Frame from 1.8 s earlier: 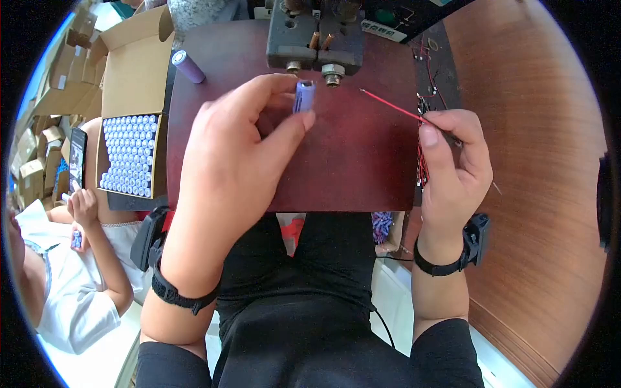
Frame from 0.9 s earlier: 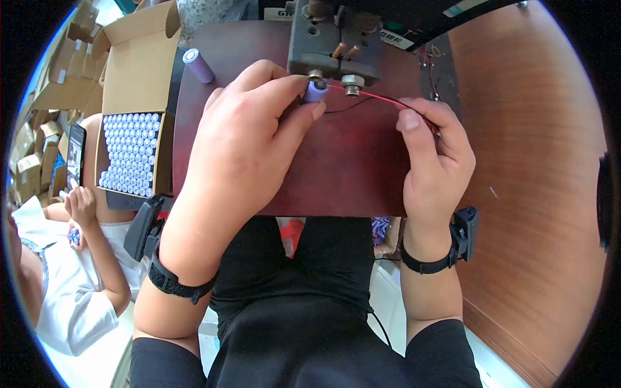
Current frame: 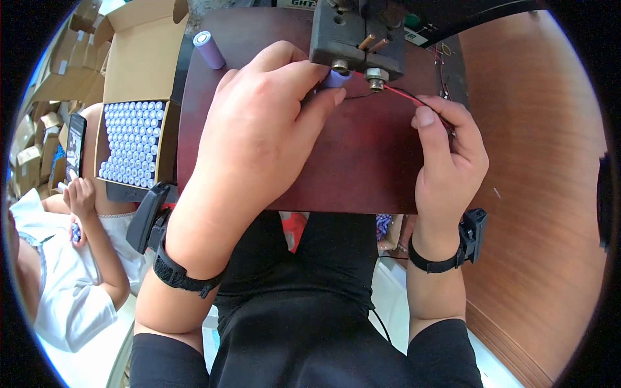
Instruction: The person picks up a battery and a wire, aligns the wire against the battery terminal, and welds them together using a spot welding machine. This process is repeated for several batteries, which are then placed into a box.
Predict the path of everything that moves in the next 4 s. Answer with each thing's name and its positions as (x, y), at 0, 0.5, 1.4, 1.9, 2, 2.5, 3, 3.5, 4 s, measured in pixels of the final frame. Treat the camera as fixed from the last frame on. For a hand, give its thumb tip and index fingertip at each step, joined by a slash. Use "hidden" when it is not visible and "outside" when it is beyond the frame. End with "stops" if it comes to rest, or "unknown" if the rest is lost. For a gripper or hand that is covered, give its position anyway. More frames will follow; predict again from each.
purple cylindrical battery: (335, 80) (329, 93) hidden hidden hidden hidden hidden hidden hidden
red and black wire lead: (408, 96) (396, 103) hidden hidden hidden hidden hidden hidden hidden
purple cylindrical battery: (209, 50) (209, 50) (190, 142) (200, 141) (204, 157) (223, 160) (266, 141) (295, 116) (299, 83)
red and black wire lead: hidden hidden hidden hidden hidden hidden (364, 166) (393, 148) (400, 118)
left hand: (329, 99)/(316, 77) (326, 111)/(310, 93) (197, 150)/(187, 141) (204, 147)/(195, 145) (209, 165)/(201, 160) (228, 167)/(220, 160) (268, 155)/(264, 135) (296, 128)/(284, 116) (295, 100)/(283, 81)
right hand: (417, 113)/(418, 103) (403, 119)/(403, 114) (366, 237)/(361, 230) (324, 137)/(323, 129) (325, 150)/(326, 145) (346, 143)/(345, 141) (363, 171)/(365, 167) (411, 160)/(417, 153) (418, 134)/(426, 129)

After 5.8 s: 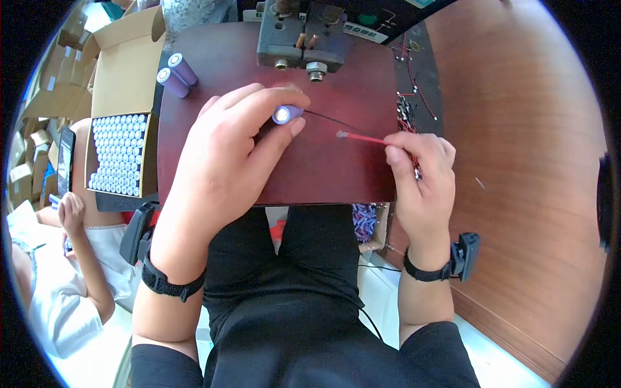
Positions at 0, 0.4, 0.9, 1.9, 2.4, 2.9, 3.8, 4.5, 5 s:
purple cylindrical battery: (287, 114) (309, 119) (302, 78) (304, 78) (305, 76) (339, 148) hidden hidden hidden
red and black wire lead: (378, 141) (362, 117) (367, 90) (359, 84) (376, 114) (392, 146) hidden hidden hidden
purple cylindrical battery: (173, 82) (173, 82) (173, 82) (173, 82) (173, 82) (173, 82) (213, 125) (245, 131) (266, 131)
left hand: (288, 127)/(294, 101) (307, 129)/(306, 105) (303, 94)/(293, 78) (301, 90)/(294, 70) (304, 89)/(295, 69) (294, 139)/(282, 109) (221, 130)/(206, 110) (252, 138)/(243, 116) (264, 135)/(263, 114)
right hand: (388, 154)/(389, 144) (359, 138)/(359, 124) (368, 103)/(368, 92) (371, 90)/(366, 80) unknown

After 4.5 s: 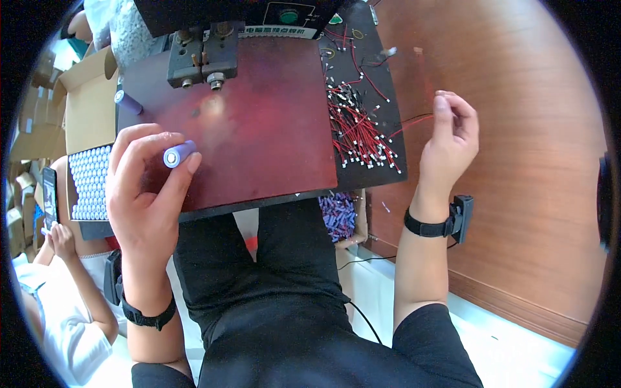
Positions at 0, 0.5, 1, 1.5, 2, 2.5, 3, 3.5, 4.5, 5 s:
purple cylindrical battery: (179, 153) (196, 149) (214, 101) (216, 92) (216, 86) (218, 85) (216, 107) (215, 96) (223, 83) (218, 89)
red and black wire lead: (423, 82) (412, 79) (316, 125) (305, 102) (304, 97) (302, 99) (285, 99) (272, 96) (271, 86) (287, 89)
left hand: (189, 158)/(176, 140) (199, 153)/(192, 134) (213, 114)/(204, 91) (219, 107)/(206, 93) (221, 102)/(204, 87) (218, 101)/(208, 87) (215, 115)/(211, 105) (219, 111)/(213, 90) (222, 98)/(217, 84) (226, 97)/(213, 90)
right hand: (434, 99)/(435, 98) (421, 89)/(421, 89) (327, 104)/(334, 96) (313, 83)/(319, 78) (313, 80)/(319, 74) (307, 79)/(311, 70) (280, 105)/(285, 96) (266, 103)/(272, 94) (266, 83)/(271, 74) (321, 115)/(322, 95)

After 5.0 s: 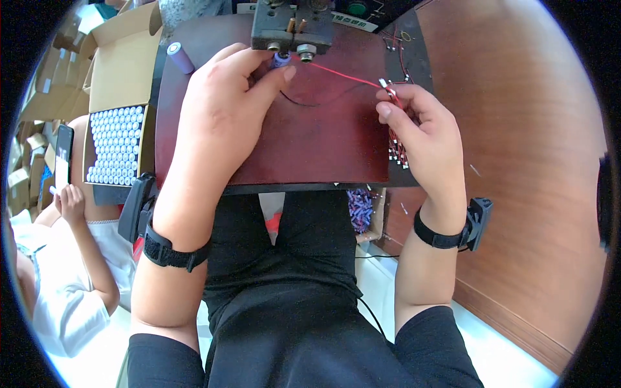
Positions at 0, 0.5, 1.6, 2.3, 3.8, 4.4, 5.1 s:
purple cylindrical battery: (280, 61) (296, 71) (421, 111) (383, 98) hidden hidden hidden
red and black wire lead: (347, 77) (356, 110) hidden hidden hidden hidden hidden
purple cylindrical battery: (180, 58) (180, 58) (180, 58) (177, 65) (304, 214) (320, 224) (276, 102)
red and black wire lead: hidden hidden (488, 214) hidden (428, 183) (439, 209) (357, 101)
left hand: (288, 71)/(272, 62) (299, 84)/(286, 62) (298, 142)/(296, 118) (182, 78)/(176, 59) (330, 223)/(324, 219) (351, 226)/(347, 217) (275, 111)/(284, 84)
right hand: (379, 110)/(381, 90) (386, 103)/(385, 79) (528, 218)/(518, 206) (386, 101)/(385, 92) (468, 172)/(462, 136) (500, 212)/(519, 167) (358, 107)/(359, 103)

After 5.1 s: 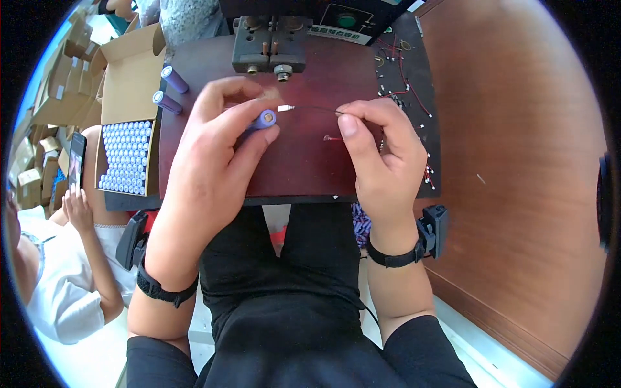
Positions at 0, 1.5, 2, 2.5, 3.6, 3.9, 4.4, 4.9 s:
purple cylindrical battery: (263, 120) (272, 77) (272, 79) (260, 120) (265, 81) stops
red and black wire lead: (340, 114) (328, 86) (333, 98) (341, 131) (312, 103) (313, 102) (312, 100) (309, 98)
left hand: (264, 127)/(271, 102) (277, 90)/(263, 74) (275, 93)/(255, 79) (260, 147)/(265, 117) (268, 94)/(260, 79) (270, 93)/(262, 77) (268, 93)/(258, 78) (269, 94)/(258, 81)
right hand: (341, 120)/(342, 116) (329, 89)/(331, 82) (318, 111)/(321, 93) (339, 154)/(335, 140) (311, 117)/(317, 116) (310, 115)/(316, 115) stops

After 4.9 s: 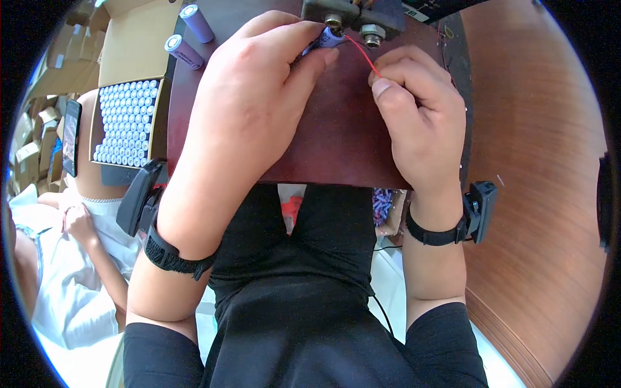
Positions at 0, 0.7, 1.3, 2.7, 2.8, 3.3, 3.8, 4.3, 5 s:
purple cylindrical battery: (326, 39) (368, 157) hidden hidden hidden hidden hidden hidden hidden
red and black wire lead: (376, 72) (415, 178) hidden hidden hidden hidden hidden hidden hidden
purple cylindrical battery: (184, 52) (184, 52) (275, 84) (317, 50) (324, 50) (326, 44) (326, 41) (326, 63) (331, 72)
red and black wire lead: hidden hidden hidden (398, 82) (402, 84) (401, 80) (405, 73) (403, 110) (406, 73)
left hand: (326, 57)/(311, 40) (276, 94)/(247, 67) (280, 93)/(269, 72) (320, 67)/(313, 47) (323, 66)/(313, 50) (330, 61)/(308, 44) (334, 57)/(312, 38) (327, 74)/(306, 62) (334, 88)/(338, 58)
right hand: (374, 87)/(379, 92) (429, 198)/(432, 190) (432, 140)/(433, 129) (403, 94)/(412, 83) (403, 93)/(411, 83) (410, 88)/(412, 78) (412, 83)/(414, 73) (398, 102)/(411, 71) (391, 81)/(395, 76)

